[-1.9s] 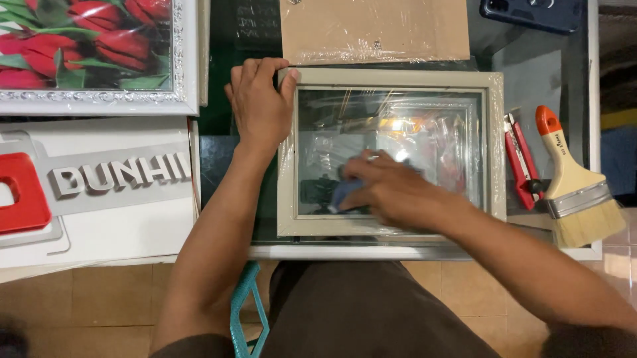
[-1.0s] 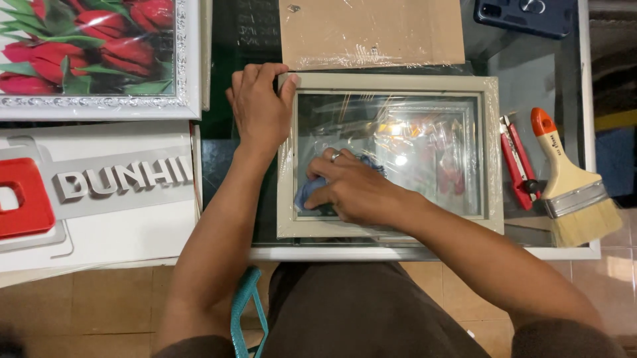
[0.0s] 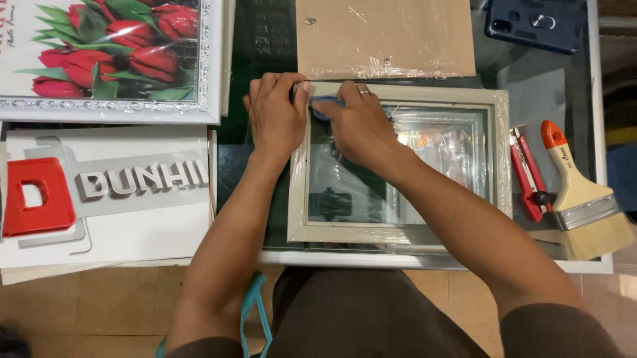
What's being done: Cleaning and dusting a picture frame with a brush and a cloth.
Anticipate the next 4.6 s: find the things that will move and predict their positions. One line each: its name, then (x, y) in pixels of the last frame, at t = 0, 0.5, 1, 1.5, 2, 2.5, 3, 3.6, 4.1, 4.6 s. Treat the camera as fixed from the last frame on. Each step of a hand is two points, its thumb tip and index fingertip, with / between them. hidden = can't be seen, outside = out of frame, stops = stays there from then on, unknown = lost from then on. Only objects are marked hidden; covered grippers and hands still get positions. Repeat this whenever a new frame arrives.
blue cloth rag: (326, 107) (491, 132) (499, 216) (338, 188) (377, 142) (472, 148) (321, 108) (376, 173) (339, 151) (412, 140)
left hand: (306, 87)/(301, 83) (314, 88)/(302, 80) (316, 87)/(303, 80) (312, 88)/(299, 79) (313, 88)/(300, 84) (313, 90)/(300, 84) (308, 88)/(298, 83) (329, 105)/(332, 89) (338, 134)/(325, 110) (407, 144)/(400, 117)
right hand: (333, 118)/(319, 111) (501, 130)/(491, 114) (514, 232)/(487, 219) (362, 193)/(325, 200) (372, 161)/(376, 134) (478, 137)/(489, 117) (329, 127)/(315, 112) (385, 151)/(375, 133) (494, 125)/(514, 102) (509, 130)/(507, 115)

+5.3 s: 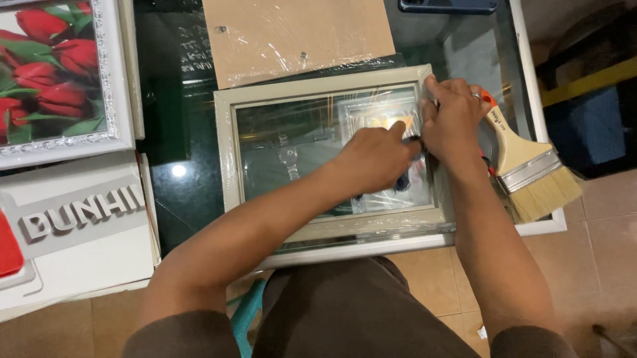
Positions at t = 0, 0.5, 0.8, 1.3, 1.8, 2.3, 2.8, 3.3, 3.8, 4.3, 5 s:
blue cloth rag: (408, 161) (341, 173) (344, 154) (345, 111) (388, 131) (231, 113) (323, 152) (237, 149) (238, 145) (397, 177) (252, 179)
left hand: (403, 163)/(408, 152) (325, 173)/(348, 160) (338, 143)/(339, 115) (220, 96)/(217, 87) (211, 100)/(210, 85) (212, 99)/(214, 91) (210, 99)/(212, 90) (209, 97)/(211, 88) (210, 98)/(212, 89) (222, 98)/(214, 90) (218, 96)/(211, 89)
right hand: (425, 106)/(426, 84) (415, 111)/(423, 81) (353, 130)/(348, 95) (343, 133)/(349, 113) (383, 115)/(389, 97) (241, 128)/(230, 112) (322, 153)/(309, 131) (248, 165)/(239, 139) (253, 151)/(233, 141) (420, 183)/(391, 187) (269, 178)/(240, 188)

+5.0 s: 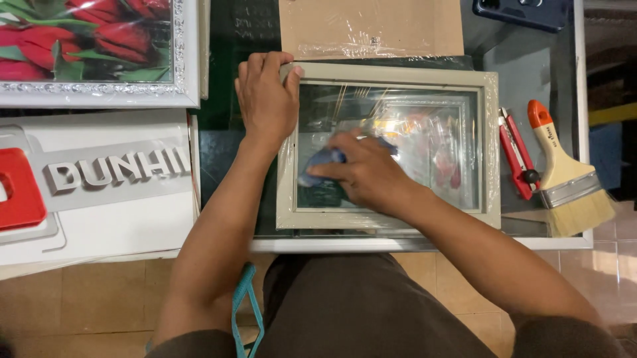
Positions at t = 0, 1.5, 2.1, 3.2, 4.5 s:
blue cloth rag: (322, 165) (322, 98) (451, 134) (333, 101) (329, 155)
right hand: (338, 166)/(312, 172) (322, 121)/(323, 96) (457, 152)/(457, 132) (337, 119)/(328, 103) (339, 166)/(318, 156)

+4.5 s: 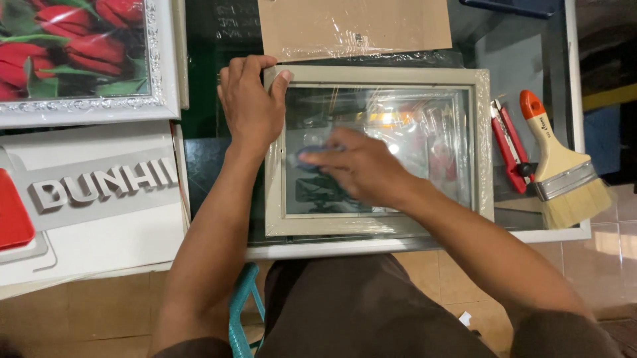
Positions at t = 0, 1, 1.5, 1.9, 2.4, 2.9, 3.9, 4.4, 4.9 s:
blue cloth rag: (314, 157) (426, 115) (446, 117) (296, 96) (400, 99) (292, 153) (459, 99) (438, 189) (362, 182)
left hand: (283, 73)/(274, 65) (282, 77)/(271, 68) (280, 76)/(271, 67) (278, 75)/(271, 71) (272, 76)/(268, 73) (270, 76)/(268, 70) (277, 75)/(270, 67) stops
right hand: (325, 168)/(302, 159) (425, 123)/(433, 97) (449, 115)/(450, 94) (291, 121)/(291, 100) (391, 116)/(401, 105) (304, 168)/(289, 153) (477, 120)/(466, 107) (459, 198)/(430, 188) (378, 191)/(357, 184)

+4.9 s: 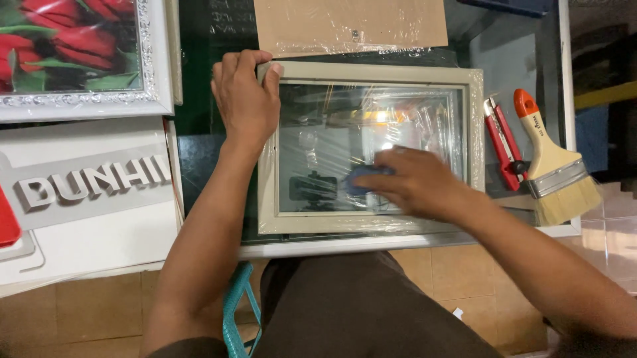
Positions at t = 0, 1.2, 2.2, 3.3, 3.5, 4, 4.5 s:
blue cloth rag: (362, 179) (308, 99) (288, 94) (456, 102) (459, 130) (359, 179) (438, 119)
right hand: (378, 188)/(357, 181) (316, 121)/(312, 98) (292, 103)/(291, 102) (466, 103)/(460, 92) (470, 136)/(458, 120) (385, 189)/(347, 190) (451, 128)/(444, 106)

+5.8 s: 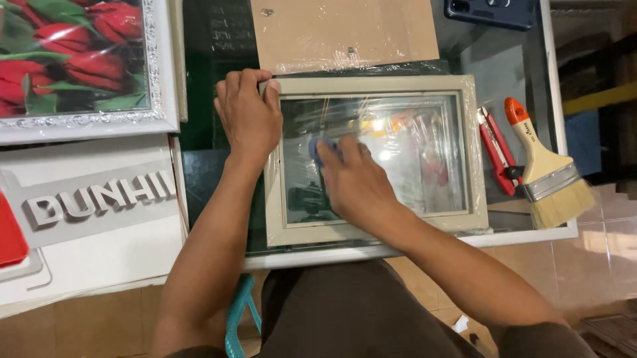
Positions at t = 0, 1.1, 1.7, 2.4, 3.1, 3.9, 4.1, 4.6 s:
blue cloth rag: (318, 151) (332, 109) (408, 109) (349, 112) (342, 111) (296, 126) (427, 117) (325, 117)
right hand: (327, 171)/(321, 145) (331, 132)/(334, 107) (408, 127)/(413, 108) (354, 123)/(361, 123) (342, 139)/(347, 110) (306, 149)/(301, 121) (430, 131)/(429, 110) (330, 133)/(329, 111)

